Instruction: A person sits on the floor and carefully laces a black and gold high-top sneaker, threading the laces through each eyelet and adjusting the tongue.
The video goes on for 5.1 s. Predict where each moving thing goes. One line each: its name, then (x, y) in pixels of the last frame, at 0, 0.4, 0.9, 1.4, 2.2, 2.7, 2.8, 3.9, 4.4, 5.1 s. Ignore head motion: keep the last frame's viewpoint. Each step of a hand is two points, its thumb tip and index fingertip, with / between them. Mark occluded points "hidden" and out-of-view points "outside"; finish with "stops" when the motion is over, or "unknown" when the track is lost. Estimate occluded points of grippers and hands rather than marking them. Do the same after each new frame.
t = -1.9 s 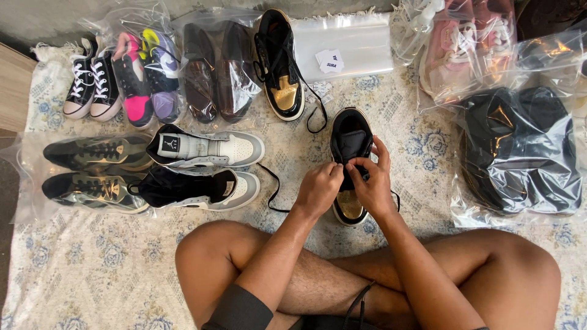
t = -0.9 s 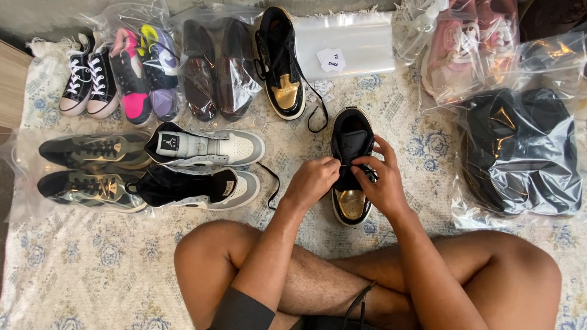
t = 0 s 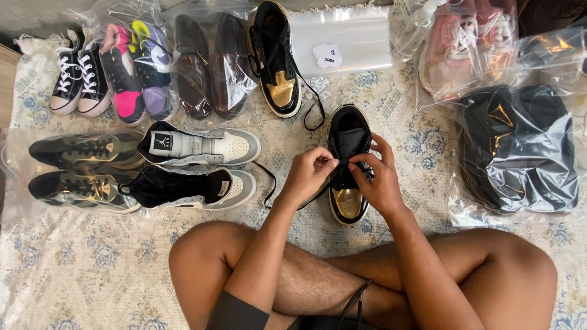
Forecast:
black shoelace: (338, 168) (328, 155) (325, 158) (343, 167) (342, 172) (337, 173) (336, 173) (349, 171) (341, 168) (344, 169)
left hand: (335, 165)/(331, 162) (291, 136)/(292, 138) (308, 146)/(268, 128) (339, 161)/(330, 159) (333, 164)/(326, 164) (320, 158)/(315, 161) (315, 157)/(310, 159) (337, 165)/(331, 163) (327, 159)/(321, 161) (332, 164)/(328, 166)
right hand: (351, 164)/(353, 160) (352, 165)/(353, 161) (355, 162)/(355, 159) (355, 165)/(360, 168) (352, 172)/(356, 172) (364, 176)/(370, 184) (366, 177)/(374, 187) (367, 179)/(369, 184) stops

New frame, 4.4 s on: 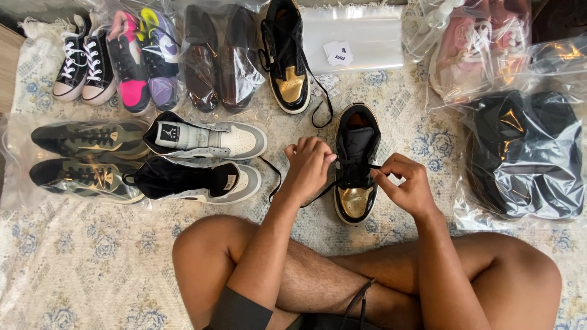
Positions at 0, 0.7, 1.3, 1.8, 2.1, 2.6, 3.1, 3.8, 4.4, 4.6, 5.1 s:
black shoelace: (349, 166) (351, 168) (339, 155) (333, 152) (330, 153) (326, 154) (344, 161) (294, 159) stops
left hand: (334, 156)/(328, 159) (340, 162)/(336, 164) (318, 140)/(319, 145) (297, 135)/(299, 137) (285, 134)/(288, 135) (270, 132)/(274, 131) (344, 158)/(339, 154) (345, 159)/(334, 140) (342, 160)/(336, 138) (340, 159)/(336, 137) (341, 158)/(330, 135)
right hand: (374, 173)/(378, 181) (374, 175)/(376, 181) (376, 176)/(371, 171) (370, 178)/(362, 168) (367, 174)/(362, 168) (367, 174)/(363, 164) (360, 173)/(359, 163) (345, 137)/(353, 135) (360, 139)/(356, 145) (362, 139)/(356, 144) (365, 146)/(368, 132)

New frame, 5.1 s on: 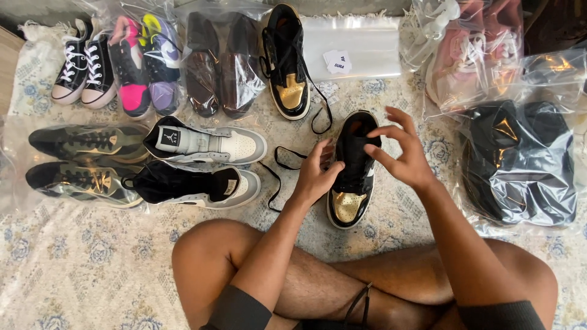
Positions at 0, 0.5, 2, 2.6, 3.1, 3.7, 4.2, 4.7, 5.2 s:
black and gold sneaker: (352, 171) (357, 170) (358, 165) (359, 164) (362, 168) (362, 168) (364, 170) (367, 166) (386, 150)
left hand: (343, 161)/(331, 138) (356, 167)/(343, 135) (346, 159)/(344, 137) (352, 156)/(349, 155) (359, 157)/(349, 157) (362, 159)/(351, 152) (365, 180)/(356, 166) (356, 189)/(351, 182) (357, 185)/(356, 188)
right hand: (366, 149)/(369, 135) (365, 170)/(376, 145) (363, 152)/(357, 151) (370, 166)/(371, 154) (374, 170)/(378, 155) (375, 180)/(378, 158) (379, 186)/(376, 162) (382, 188)/(380, 172) (406, 188)/(391, 173)

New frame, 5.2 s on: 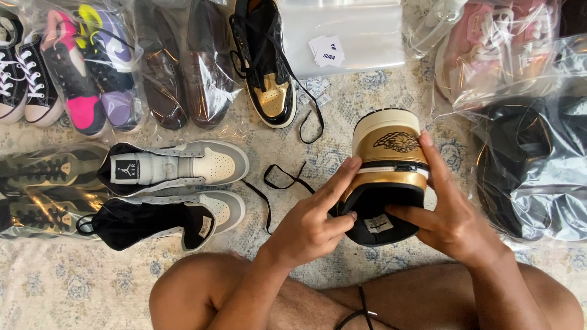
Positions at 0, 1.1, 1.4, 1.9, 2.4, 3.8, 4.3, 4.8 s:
black and gold sneaker: (385, 177) (362, 197) (362, 198) (362, 206) stops
black shoelace: (286, 178) (286, 178) (286, 181) (339, 212) (343, 219) (352, 207) (337, 206) (331, 200)
left hand: (351, 214)/(349, 221) (351, 203)/(337, 188) (345, 198)/(341, 188) (343, 200)/(342, 198) (341, 201)/(340, 199) (344, 177)/(348, 170) (309, 159)/(316, 155) (289, 148)/(291, 144)
right hand: (409, 215)/(391, 202) (380, 202)/(377, 174) (379, 209)/(381, 143) (353, 209)/(347, 183) (357, 218)/(350, 208) (364, 213)/(359, 220) (370, 222)/(360, 228) (381, 235)/(371, 229)

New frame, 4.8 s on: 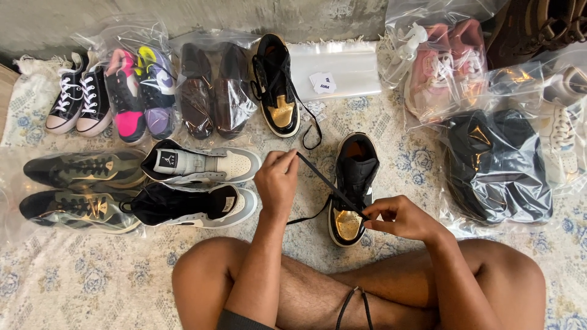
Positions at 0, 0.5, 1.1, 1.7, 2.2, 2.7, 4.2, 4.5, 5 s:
black shoelace: (330, 185) (326, 185) (324, 187) (352, 204) (351, 206) (346, 204) (338, 199) stops
left hand: (294, 156)/(297, 151) (276, 148)/(278, 140) (273, 146)/(272, 141) (347, 190)/(358, 181) (346, 189)/(354, 185) (333, 182)/(335, 178) stops
right hand: (371, 224)/(362, 219) (370, 223)/(362, 220) (374, 224)/(366, 224) (346, 218)/(346, 199) (352, 212)/(354, 216) (360, 231)/(356, 233) (359, 199)/(350, 186) (361, 197)/(353, 178) (362, 195)/(353, 177)

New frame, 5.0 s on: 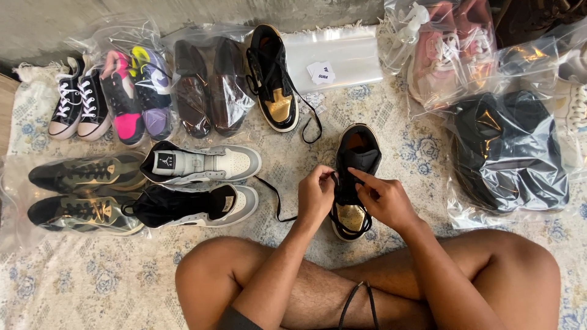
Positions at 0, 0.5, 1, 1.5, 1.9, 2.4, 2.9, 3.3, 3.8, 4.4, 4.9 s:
black shoelace: (337, 192) (337, 191) (338, 184) (338, 183) (337, 182) (319, 180) (316, 173) (317, 172) (321, 171) (341, 177) (355, 175)
left hand: (332, 176)/(335, 176) (334, 177)/(337, 176) (337, 176)/(336, 175) (340, 177)/(337, 175) (337, 179)/(336, 174) (284, 152)/(291, 146) (266, 148)/(272, 141) (267, 148)/(273, 140) (271, 149)/(280, 140) (291, 155)/(300, 146) (304, 159)/(312, 154)
right hand: (363, 189)/(353, 171) (357, 181)/(351, 166) (354, 180)/(350, 168) (352, 181)/(350, 171) (352, 178)/(349, 174) (358, 179)/(356, 176) (359, 182)/(359, 178) (364, 182)/(363, 179) (378, 185)/(378, 180) (417, 184)/(416, 180) (450, 180)/(449, 176)

